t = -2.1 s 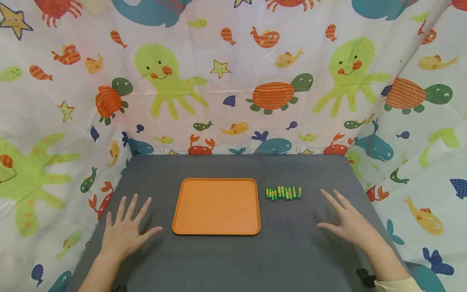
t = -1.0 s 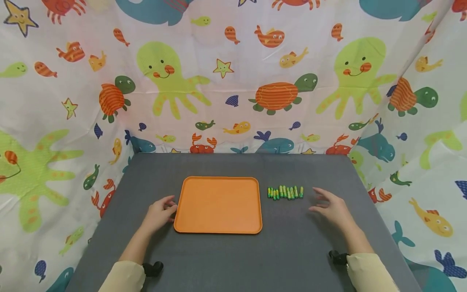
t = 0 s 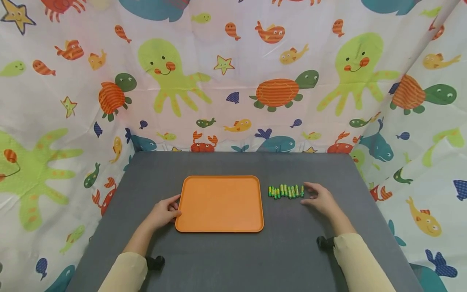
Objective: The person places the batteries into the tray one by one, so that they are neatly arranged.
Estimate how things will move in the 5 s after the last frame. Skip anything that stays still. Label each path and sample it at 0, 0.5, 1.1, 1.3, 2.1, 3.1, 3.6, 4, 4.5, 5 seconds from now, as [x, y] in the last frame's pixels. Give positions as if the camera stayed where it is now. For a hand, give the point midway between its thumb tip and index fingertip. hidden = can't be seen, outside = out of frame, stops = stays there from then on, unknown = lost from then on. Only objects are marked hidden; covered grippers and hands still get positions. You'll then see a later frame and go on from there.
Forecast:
green and yellow battery: [302, 191] [302, 191] [305, 190] [303, 187] [275, 183] [238, 187] [228, 188] [220, 191] [213, 195] [211, 197]
right hand: [303, 191] [301, 189] [303, 188] [302, 186] [273, 182] [238, 186] [227, 189] [219, 190] [213, 194] [210, 196]

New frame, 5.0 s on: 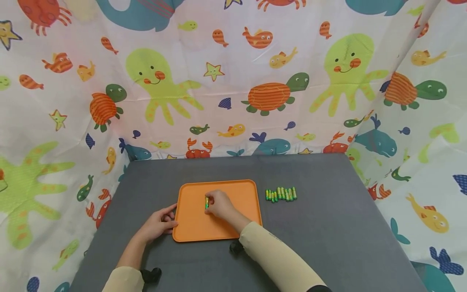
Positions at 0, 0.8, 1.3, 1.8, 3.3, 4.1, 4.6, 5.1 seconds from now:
right hand: [207, 202] [209, 196] [215, 187] [222, 186] [261, 181] [281, 185] [291, 188] [295, 192]

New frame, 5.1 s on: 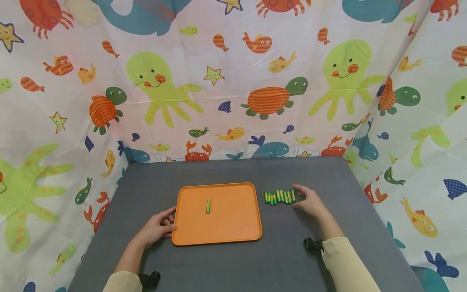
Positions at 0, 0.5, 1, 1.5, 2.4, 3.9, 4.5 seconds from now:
green and yellow battery: [293, 195] [293, 196] [296, 196] [298, 193] [278, 181] [237, 189] [225, 195]
right hand: [294, 194] [294, 196] [295, 195] [297, 191] [277, 181] [238, 188] [226, 195]

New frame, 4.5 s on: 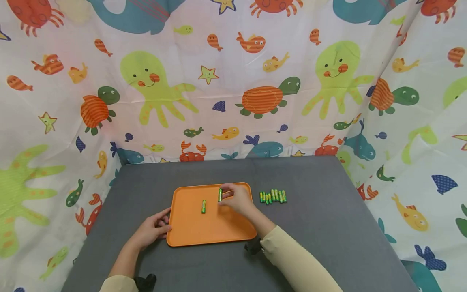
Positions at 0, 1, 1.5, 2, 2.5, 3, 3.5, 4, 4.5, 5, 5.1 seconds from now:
green and yellow battery: [220, 195] [208, 205] [206, 206] [207, 206] stops
right hand: [221, 195] [208, 205] [208, 206] [209, 205] [209, 207] [214, 203] [219, 195] [232, 190] [245, 189] [263, 188] [266, 189]

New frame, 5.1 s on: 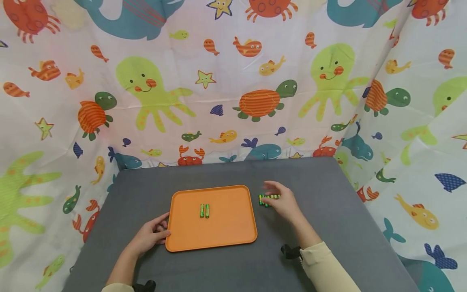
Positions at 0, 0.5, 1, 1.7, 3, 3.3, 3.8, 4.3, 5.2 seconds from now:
green and yellow battery: [283, 198] [283, 198] [283, 198] [287, 199] [255, 192] [242, 193] [230, 197] [219, 206] [211, 212]
right hand: [264, 190] [280, 192] [284, 198] [287, 198] [254, 192] [243, 193] [231, 197] [220, 207] [212, 212]

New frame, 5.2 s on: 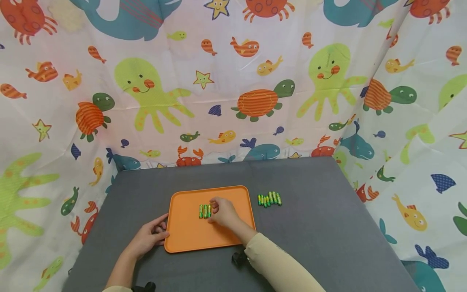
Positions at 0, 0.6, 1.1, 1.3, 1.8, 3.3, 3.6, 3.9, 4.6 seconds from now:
green and yellow battery: [279, 199] [279, 199] [279, 199] [279, 199] hidden [281, 199] [282, 197] [277, 194] [258, 193]
right hand: [210, 210] [214, 206] [227, 195] [236, 192] [257, 189] [280, 198] [282, 196] [278, 193] [256, 193]

